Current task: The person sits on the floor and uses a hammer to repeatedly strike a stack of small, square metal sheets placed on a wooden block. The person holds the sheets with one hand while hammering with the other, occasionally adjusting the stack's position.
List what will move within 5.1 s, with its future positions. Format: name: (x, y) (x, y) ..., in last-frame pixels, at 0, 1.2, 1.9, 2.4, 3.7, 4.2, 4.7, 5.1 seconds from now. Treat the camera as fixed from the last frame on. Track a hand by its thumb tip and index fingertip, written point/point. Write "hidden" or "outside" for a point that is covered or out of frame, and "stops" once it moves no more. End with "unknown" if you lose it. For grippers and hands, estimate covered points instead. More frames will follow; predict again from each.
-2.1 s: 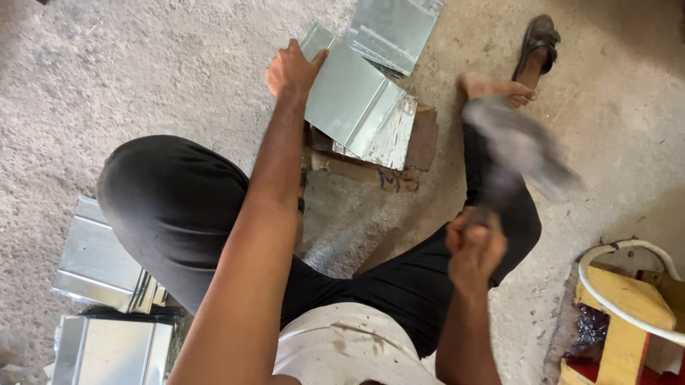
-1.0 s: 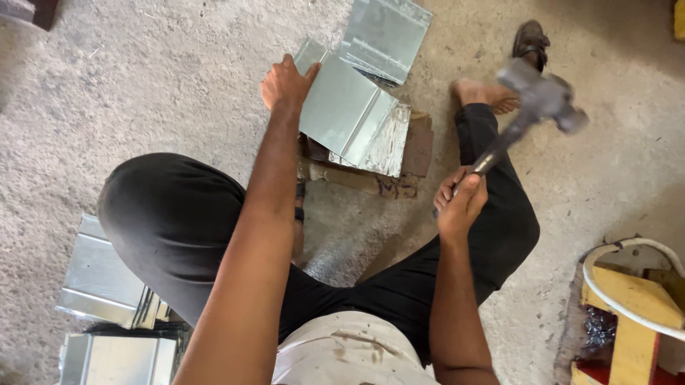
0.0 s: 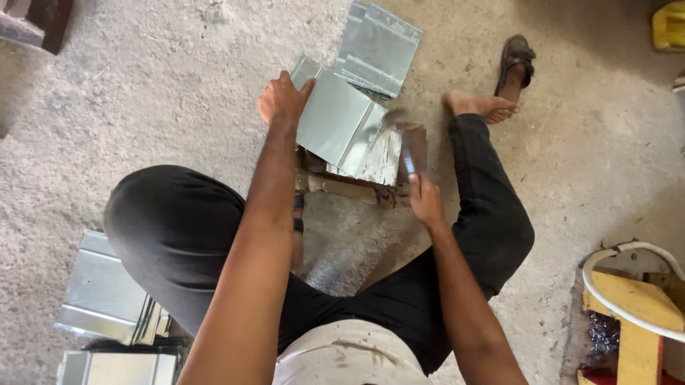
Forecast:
ball-peen hammer: (408, 150) (381, 189) (405, 185) (413, 179) (419, 190) (440, 208) (419, 172) (422, 162)
square ribbed metal sheet: (335, 118) (335, 108) (337, 108) (335, 114) (367, 123) (355, 111) stops
left hand: (316, 82)/(288, 86) (309, 79)/(277, 75) (314, 77)/(282, 74) (298, 92)/(277, 90) (349, 120)/(322, 109) (342, 112)/(306, 103) (340, 111)/(312, 103) (340, 106)/(318, 100)
right hand: (419, 171)/(416, 173) (392, 220)/(389, 228) (411, 211)/(405, 224) (411, 203)/(400, 216) (413, 212)/(401, 224) (448, 210)/(443, 200) (417, 168)/(421, 166) (421, 165)/(418, 177)

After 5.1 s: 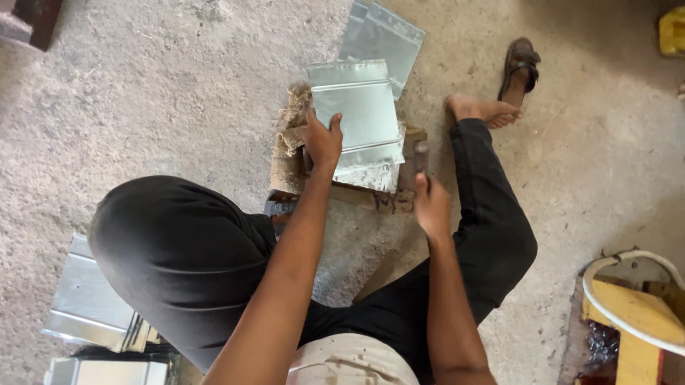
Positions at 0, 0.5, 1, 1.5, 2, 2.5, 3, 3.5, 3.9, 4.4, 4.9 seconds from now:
ball-peen hammer: (421, 169) (444, 170) (393, 179) (406, 170) (391, 175) (360, 182) (402, 199) (406, 197) (417, 195) (421, 203) (431, 191)
square ribbed metal sheet: (355, 114) (357, 113) (359, 112) (357, 111) (354, 108) (352, 112) (346, 104) (353, 137) (368, 142) (368, 142) (368, 129)
left hand: (340, 114)/(318, 108) (342, 111)/(322, 107) (343, 111)/(325, 109) (339, 110)/(324, 107) (330, 108)/(319, 104) (324, 109)/(317, 102) (314, 110)/(295, 107) (336, 157)/(305, 152) (329, 169)/(305, 166) (308, 138)/(288, 132) (337, 105)/(306, 98)
right hand: (420, 172)/(417, 184) (434, 184)/(424, 197) (399, 182)/(401, 183) (403, 187)/(400, 199) (386, 187)/(381, 186) (364, 190)/(365, 197) (403, 200)/(397, 215) (400, 189)/(400, 195) (404, 196)/(411, 189) (412, 200)/(415, 201) (414, 207)/(429, 193)

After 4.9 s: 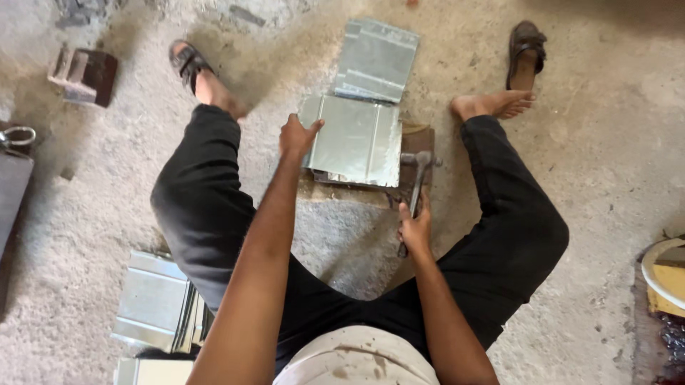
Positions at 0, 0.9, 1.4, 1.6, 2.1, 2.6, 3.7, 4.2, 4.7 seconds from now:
ball-peen hammer: (417, 187) (380, 184) (541, 242) (502, 252) (559, 232) (495, 149) (390, 164) (394, 181) (532, 265)
square ribbed metal sheet: (349, 139) (333, 124) (329, 124) (328, 124) (329, 126) (330, 127) (326, 133) stops
left hand: (324, 123)/(298, 122) (315, 123)/(285, 122) (316, 126)/(286, 124) (315, 126)/(285, 125) (316, 128)/(287, 129) (316, 129)/(286, 128) (313, 135)/(284, 134) (316, 135)/(287, 137) (315, 139)/(288, 140)
right hand: (401, 204)/(417, 190) (381, 206)/(382, 222) (506, 238)/(470, 209) (432, 218)/(418, 210) (514, 236)/(479, 212) (463, 187)/(448, 198) (399, 197)/(394, 215) (395, 196)/(391, 209) (475, 247)/(455, 221)

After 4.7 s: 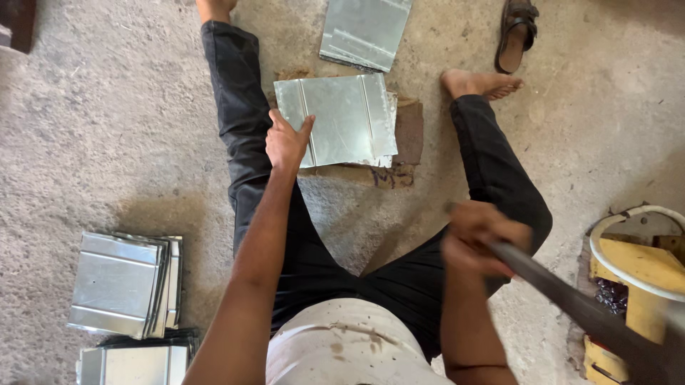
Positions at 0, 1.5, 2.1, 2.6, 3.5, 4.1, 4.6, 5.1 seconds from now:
ball-peen hammer: (567, 296) (398, 152) (393, 158) (452, 187) (452, 128) (431, 125) (387, 145) (461, 183)
square ribbed metal sheet: (336, 120) (335, 124) (333, 128) (333, 134) (333, 138) (333, 142) (331, 144) (337, 145)
left hand: (314, 119)/(281, 118) (315, 121)/(281, 119) (313, 127)/(277, 124) (311, 132)/(279, 134) (312, 137)/(280, 138) (310, 141)/(279, 141) (309, 142)/(279, 141) (313, 145)/(283, 145)
right hand: (510, 272)/(483, 237) (406, 187)/(400, 206) (399, 188)/(395, 204) (417, 198)/(412, 202) (455, 188)/(436, 200) (440, 178)/(429, 199) (397, 178)/(393, 192) (422, 199)/(416, 193)

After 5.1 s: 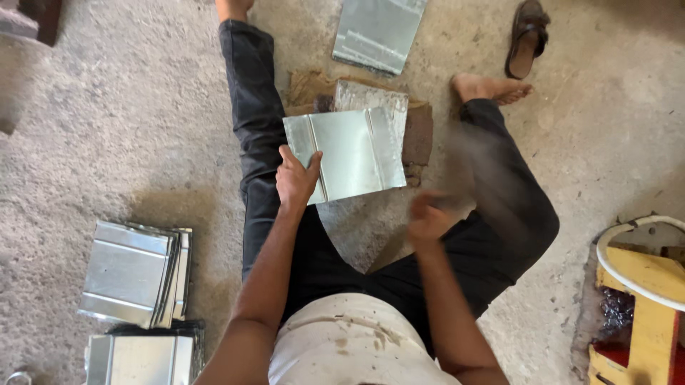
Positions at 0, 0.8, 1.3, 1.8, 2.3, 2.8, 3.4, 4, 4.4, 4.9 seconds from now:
ball-peen hammer: (466, 192) (392, 152) (449, 170) (590, 234) (522, 119) (404, 125) (431, 164) (436, 167) (441, 154) (471, 175)
square ribbed metal sheet: (345, 154) (340, 158) (346, 161) (346, 162) (344, 162) (335, 157) (335, 104) (370, 102) (356, 99) (352, 101)
left hand: (321, 154)/(292, 153) (320, 156)/(288, 153) (324, 158)/(294, 158) (323, 160)/(294, 160) (321, 162)/(291, 161) (317, 160)/(276, 150) (310, 136)/(295, 135) (354, 93)/(317, 75) (345, 100)/(318, 99) (340, 103)/(315, 100)
right hand: (427, 208)/(421, 202) (403, 187)/(396, 204) (425, 188)/(414, 188) (528, 228)/(505, 192) (493, 185)/(463, 175) (407, 162)/(400, 178) (415, 183)/(419, 196) (413, 183)/(414, 195) (422, 174)/(420, 180) (459, 188)/(464, 175)

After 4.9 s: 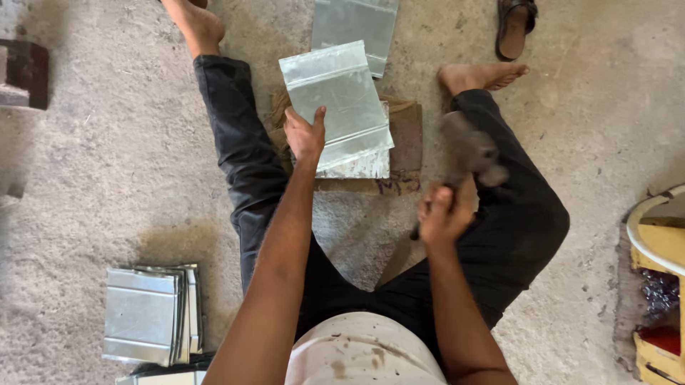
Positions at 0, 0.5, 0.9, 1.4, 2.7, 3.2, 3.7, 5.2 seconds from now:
ball-peen hammer: (457, 173) (423, 156) (414, 167) (396, 159) (396, 170) (375, 161) (386, 177) (392, 185)
square ribbed metal sheet: (336, 106) (337, 97) (328, 105) (329, 103) (336, 92) (333, 91) (315, 97) (319, 127)
left hand: (324, 110)/(299, 110) (323, 104)/(293, 102) (316, 111)/(288, 106) (316, 109)/(293, 110) (321, 99)/(296, 102) (314, 100)/(296, 102) (293, 111)/(278, 116) (284, 139)/(264, 128)
right hand: (445, 189)/(451, 174) (415, 167)/(420, 157) (411, 174)/(419, 158) (398, 177)/(401, 170) (385, 182)/(385, 180) (379, 179)/(382, 184) (392, 188)/(387, 200) (392, 204)/(389, 215)

